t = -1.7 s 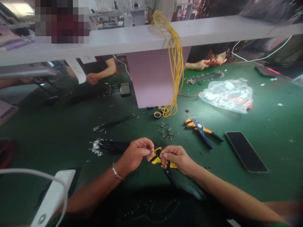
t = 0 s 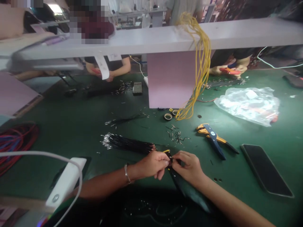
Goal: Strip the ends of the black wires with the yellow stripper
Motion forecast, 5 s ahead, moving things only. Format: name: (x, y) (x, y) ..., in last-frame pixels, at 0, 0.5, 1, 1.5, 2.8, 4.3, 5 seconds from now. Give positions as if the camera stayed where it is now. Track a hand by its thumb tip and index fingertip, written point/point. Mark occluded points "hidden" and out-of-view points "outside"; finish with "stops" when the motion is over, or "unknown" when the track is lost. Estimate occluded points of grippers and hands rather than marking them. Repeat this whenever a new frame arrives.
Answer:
yellow and black wire stripper: (170, 163) (170, 163) (170, 163) (170, 163) (177, 168) (172, 153) (176, 156)
thin black wire: (170, 160) (171, 163) (171, 164) (166, 151) (164, 148) (165, 148) (169, 150)
left hand: (169, 164)/(170, 168) (168, 168)/(169, 172) (169, 169)/(171, 174) (165, 152)/(166, 156) (163, 147)/(163, 150) (167, 150)/(168, 149) (167, 151)/(170, 149)
right hand: (175, 159)/(173, 164) (175, 161)/(175, 167) (176, 160)/(176, 166) (179, 148)/(178, 148) (182, 177)/(179, 166) (170, 164)/(169, 153) (166, 165)/(165, 169)

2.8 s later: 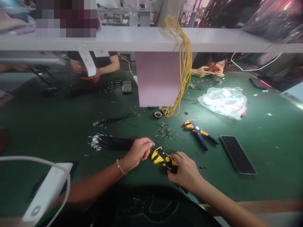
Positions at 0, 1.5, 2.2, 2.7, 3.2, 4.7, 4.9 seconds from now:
yellow and black wire stripper: (167, 161) (162, 146) (165, 149) (166, 147) (160, 147) stops
left hand: (153, 143)/(154, 146) (157, 145)/(159, 145) (158, 147)/(160, 145) (156, 147)/(157, 154) (155, 148)/(156, 156) (157, 151)/(158, 159) (157, 151)/(160, 158)
right hand: (172, 170)/(169, 160) (161, 159)/(159, 148) (157, 160)/(156, 164) (161, 155)/(158, 153) (164, 152)/(159, 140) (161, 153)/(159, 148) (160, 152)/(159, 149)

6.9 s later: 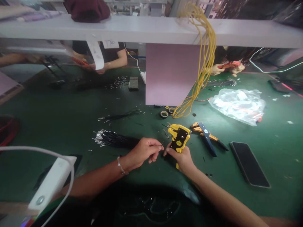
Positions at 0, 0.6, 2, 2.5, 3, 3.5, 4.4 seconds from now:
yellow and black wire stripper: (178, 143) (178, 144) (176, 147) (178, 144) (177, 146) (173, 147) (171, 151)
thin black wire: (163, 148) (164, 151) (160, 153) (159, 150) (150, 135) (151, 134) (149, 138)
left hand: (162, 148)/(163, 151) (163, 153)/(162, 158) (156, 156)/(160, 157) (157, 152)/(159, 153) (150, 137)/(150, 139) (149, 134)/(150, 136) (148, 138)/(147, 140)
right hand: (166, 148)/(167, 151) (165, 152)/(165, 149) (166, 154)/(163, 154) (167, 150)/(164, 150) (168, 154)/(165, 151) (165, 156)/(160, 152) (167, 165)/(159, 160)

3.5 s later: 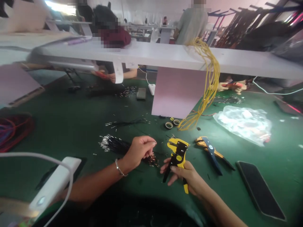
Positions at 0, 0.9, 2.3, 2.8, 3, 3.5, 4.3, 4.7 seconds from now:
yellow and black wire stripper: (178, 159) (176, 163) (177, 166) (178, 166) (177, 166) (176, 168) (174, 172) (174, 169)
thin black wire: (157, 143) (155, 147) (157, 151) (158, 150) (157, 148) (158, 145) (159, 146) (157, 147)
left hand: (156, 143)/(156, 146) (154, 147)/(153, 149) (154, 151)/(154, 152) (155, 149)/(155, 151) (156, 147)/(155, 149) (159, 146)/(158, 146) (160, 147)/(160, 148) (160, 150)/(158, 151)
right hand: (171, 167)/(165, 163) (171, 177)/(164, 171) (167, 178)/(170, 179) (167, 177)/(169, 178) (168, 177)/(169, 176) (167, 175)/(169, 176) (169, 175)/(170, 181) (169, 173)/(169, 178)

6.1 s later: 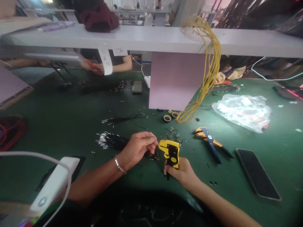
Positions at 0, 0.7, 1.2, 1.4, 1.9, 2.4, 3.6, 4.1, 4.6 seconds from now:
yellow and black wire stripper: (172, 159) (173, 157) (175, 154) (174, 155) (171, 159) (170, 162) (172, 158) (176, 155) (176, 153)
thin black wire: (154, 139) (156, 137) (156, 140) (158, 142) (158, 146) (159, 149) (159, 147) stops
left hand: (158, 140)/(157, 143) (158, 140)/(157, 138) (159, 141)/(159, 140) (160, 143)/(159, 143) (159, 147)/(160, 148) (157, 151)/(157, 158) (161, 149)/(159, 154) stops
right hand: (167, 166)/(167, 169) (166, 167)/(166, 168) (170, 164)/(170, 166) (171, 166)/(171, 168) (169, 167)/(170, 168) (169, 166)/(169, 169) (173, 174)/(167, 166) (175, 169)/(169, 164) (175, 168)/(169, 163)

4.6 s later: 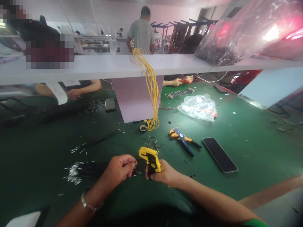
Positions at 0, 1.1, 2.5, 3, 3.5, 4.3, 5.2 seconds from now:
yellow and black wire stripper: (152, 163) (156, 159) (153, 172) (153, 172) (156, 171) (154, 178) (154, 178)
thin black wire: (136, 163) (132, 159) (135, 163) (135, 164) (128, 157) (128, 157) (129, 160)
left hand: (137, 164)/(137, 167) (133, 159)/(133, 162) (133, 166)/(136, 169) (133, 166)/(137, 168) (130, 161)/(131, 159) (131, 159)/(132, 161) (131, 163)/(131, 163)
right hand: (154, 179)/(148, 176) (152, 174)/(148, 169) (147, 191)/(148, 191) (146, 191)/(150, 191) (146, 190)/(150, 188) (145, 195)/(147, 193) (146, 194)/(148, 196)

